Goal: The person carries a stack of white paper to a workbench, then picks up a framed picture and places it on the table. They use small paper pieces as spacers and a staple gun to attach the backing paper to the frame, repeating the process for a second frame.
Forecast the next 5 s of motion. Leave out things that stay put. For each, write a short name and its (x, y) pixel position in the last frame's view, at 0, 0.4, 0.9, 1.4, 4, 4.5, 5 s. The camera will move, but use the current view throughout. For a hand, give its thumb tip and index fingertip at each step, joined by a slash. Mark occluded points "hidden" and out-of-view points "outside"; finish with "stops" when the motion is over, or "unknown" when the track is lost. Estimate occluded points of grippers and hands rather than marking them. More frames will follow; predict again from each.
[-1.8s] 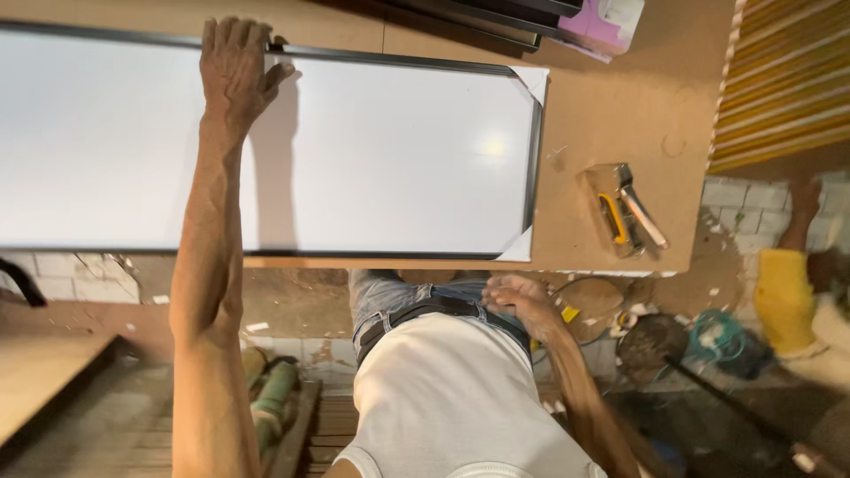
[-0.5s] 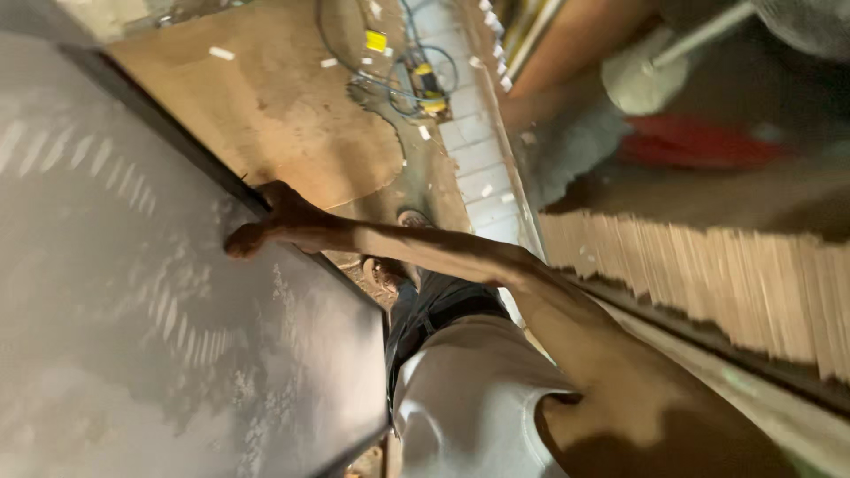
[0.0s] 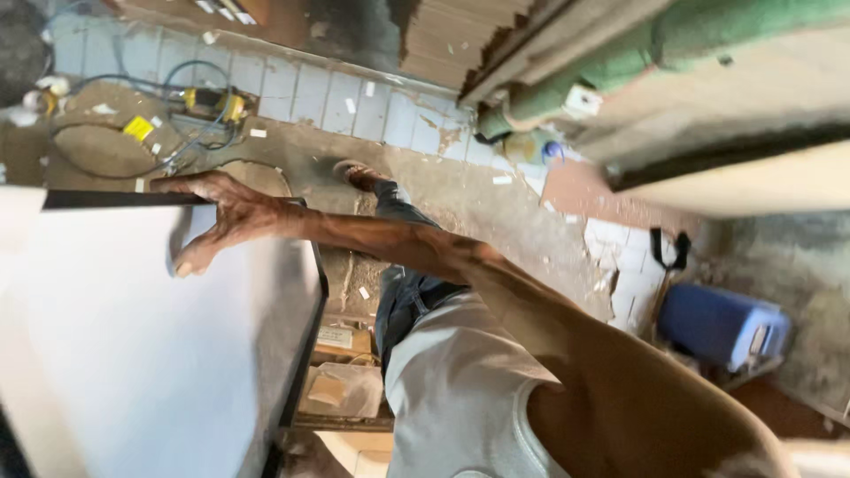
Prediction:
black-framed blue landscape picture with white back: (159, 339) (251, 243) (381, 261) (538, 271) (720, 208) stops
left hand: (314, 407)/(310, 410) (327, 350)/(321, 346) (413, 283)/(408, 276) (580, 221)/(582, 214) (623, 207)/(610, 207) (664, 251)/(654, 246) outside
right hand: (193, 263)/(156, 193) (346, 142)/(347, 116) (581, 182)/(560, 152) (842, 337)/(814, 290) unknown

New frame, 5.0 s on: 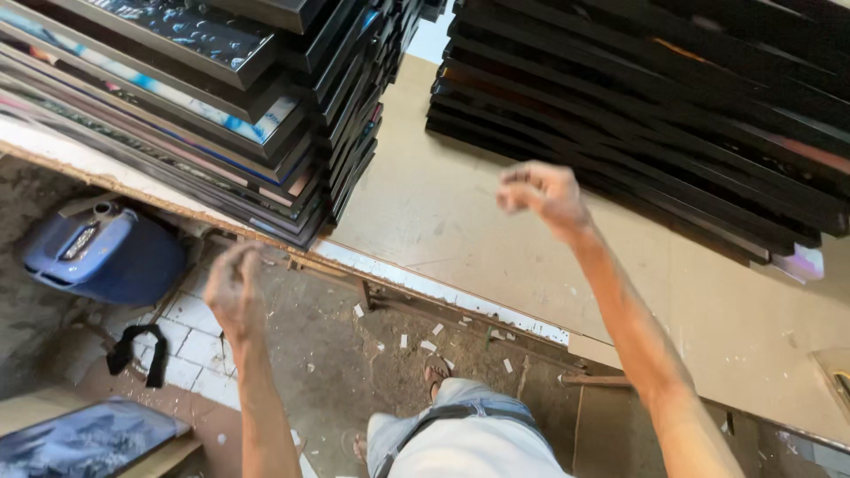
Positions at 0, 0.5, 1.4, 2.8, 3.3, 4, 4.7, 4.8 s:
black-framed tulip picture with white back: (272, 8) outside (278, 96) (577, 238) (622, 243) (566, 240) (516, 292) (511, 291)
left hand: (254, 256)/(251, 247) (96, 14)/outside outside (496, 251)/(492, 251) (464, 206)/(444, 192) (505, 185)/(465, 164) (371, 324)/(373, 287) (386, 329)/(381, 296)
right hand: (508, 191)/(503, 183) outside (559, 109)/(561, 102) (764, 300)/(775, 290) (805, 288)/(821, 254) (565, 217)/(591, 116) (746, 460)/(734, 451) (702, 446)/(692, 441)

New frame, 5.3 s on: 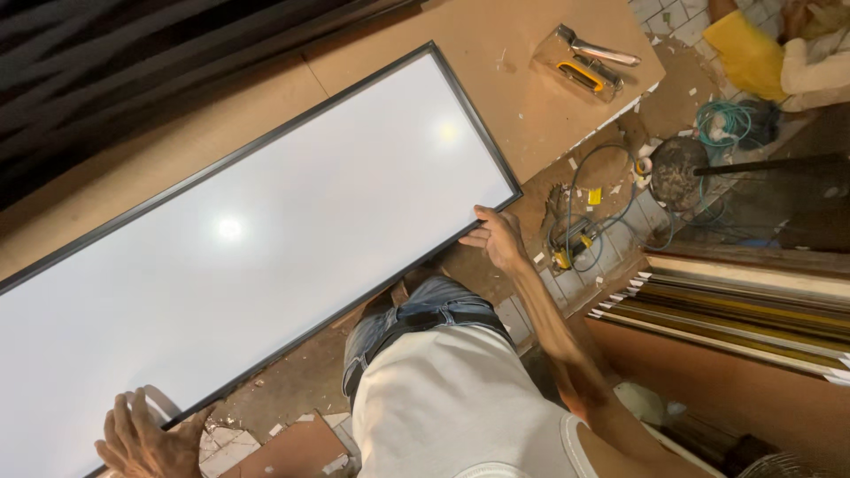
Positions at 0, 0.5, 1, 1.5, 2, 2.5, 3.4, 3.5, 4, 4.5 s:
black-framed tulip picture with white back: (232, 266) (228, 243) (256, 214) stops
pink and white paper corner piece: hidden hidden hidden outside outside (447, 108) (428, 41) (427, 47) (420, 68) (417, 80)
left hand: (211, 400)/(140, 406) (239, 327)/(175, 308) (448, 179)/(425, 153) (411, 198)/(394, 179) (425, 198)/(414, 180) (414, 93)/(416, 101) (395, 40)/(396, 28) (395, 42)/(394, 37) (393, 61)/(389, 61) (384, 71)/(380, 77)
right hand: (483, 211)/(476, 215) (492, 214)/(489, 218) outside outside outside (475, 141)/(480, 91) (452, 48)/(449, 32) (449, 56)/(443, 42) (445, 81)/(438, 77) (443, 81)/(445, 89)

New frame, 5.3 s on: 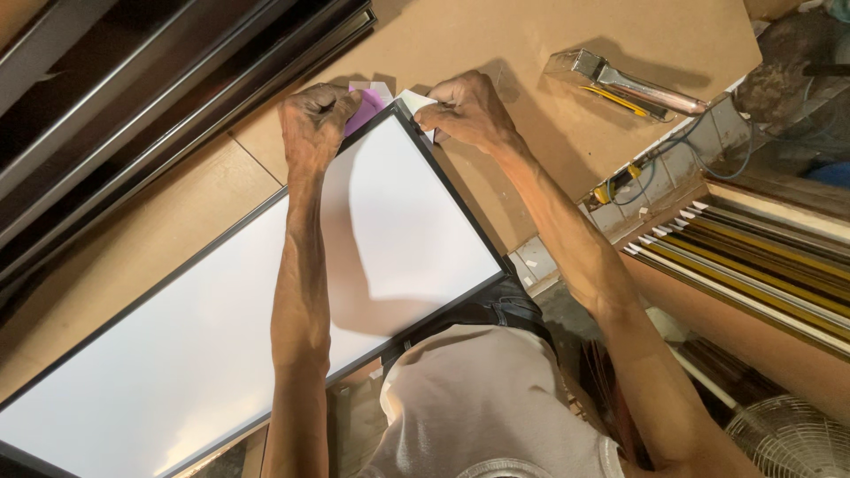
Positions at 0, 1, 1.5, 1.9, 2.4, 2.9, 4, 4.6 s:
metal staple gun with yellow grip: (618, 88) (618, 88) (618, 88) (618, 88) (618, 88) (602, 55) (433, 47) (447, 54)
pink and white paper corner piece: (392, 106) (394, 115) (395, 98) (413, 97) (393, 97) (391, 91) stops
left hand: (354, 95)/(356, 101) (384, 117)/(385, 101) (397, 116)/(397, 83) (430, 123)/(395, 84) (417, 106)/(391, 92) (415, 104)/(390, 93) (422, 105)/(401, 92) (423, 104)/(398, 92)
right hand: (422, 115)/(438, 126) (417, 134)/(410, 107) (421, 133)/(415, 112) (440, 100)/(438, 96) (570, 71)/(576, 16) (610, 80)/(629, 52) (498, 13)/outside (508, 30)/(510, 1)

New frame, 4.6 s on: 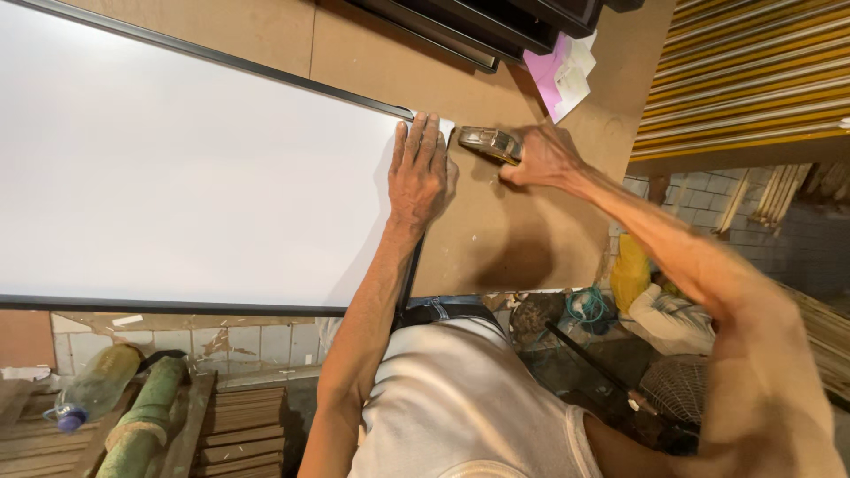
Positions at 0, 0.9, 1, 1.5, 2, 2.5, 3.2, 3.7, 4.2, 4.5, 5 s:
metal staple gun with yellow grip: (495, 146) (583, 198) stops
pink and white paper corner piece: (440, 130) (439, 95) (435, 105) stops
pink and white paper corner piece: hidden (559, 60) (555, 108) (500, 240) (460, 271) (410, 273) (405, 268) stops
left hand: (443, 157)/(438, 134) (450, 119)/(440, 89) (479, 165)/(463, 134) (413, 304)/(409, 276) (417, 320)/(417, 299) (390, 314)/(394, 294) (372, 294)/(379, 278) (369, 298)/(377, 282) (373, 300)/(379, 284) (380, 299)/(381, 285) (384, 298)/(388, 282)
right hand: (512, 169)/(522, 157) (544, 115)/(590, 79) (529, 167)/(567, 141) (520, 247)/(521, 224) (479, 260)/(478, 234) (435, 265)/(434, 259) (425, 255)/(427, 251) (421, 261)/(422, 253) (421, 261)/(421, 253) (424, 261)/(420, 251) (423, 265)/(411, 248)

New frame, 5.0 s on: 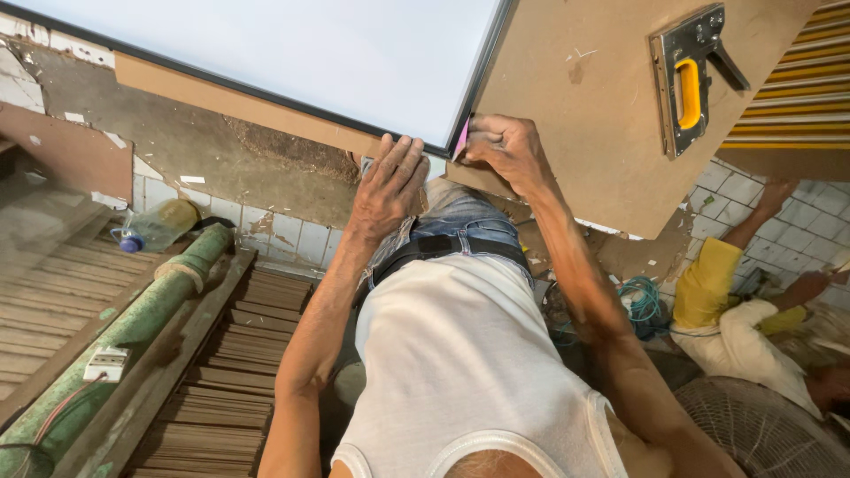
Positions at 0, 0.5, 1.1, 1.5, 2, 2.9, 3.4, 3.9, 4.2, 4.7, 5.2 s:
black-framed tulip picture with white back: (266, 40) (266, 40) (266, 40) (266, 40) (266, 40) (266, 40) (266, 40) (266, 40) (266, 40) outside outside
metal staple gun with yellow grip: (689, 81) (689, 81) (689, 81) (678, 87) (655, 110) (482, 210) (480, 201) (573, 166) stops
pink and white paper corner piece: (445, 154) (444, 139) (439, 138) (446, 140) (456, 145) (459, 155) (459, 152) (457, 150) (451, 143) (437, 135) (437, 135)
left hand: (418, 177)/(426, 158) (430, 150)/(431, 139) (436, 136)/(426, 126) (437, 134)/(432, 131) (451, 145)/(443, 136) (454, 157)/(446, 149) (455, 158)/(446, 150) (452, 151)/(442, 143) (455, 136)/(448, 117) (210, 49)/(207, 58) (208, 25)/(214, 56)
right hand: (469, 148)/(462, 128) (446, 129)/(464, 130) (504, 114)/(507, 98) (672, 102)/(713, 68) (644, 143)/(666, 112) (495, 247)/(503, 226) (485, 228)/(498, 220) (559, 196)/(575, 202) (609, 126)/(667, 86) outside outside

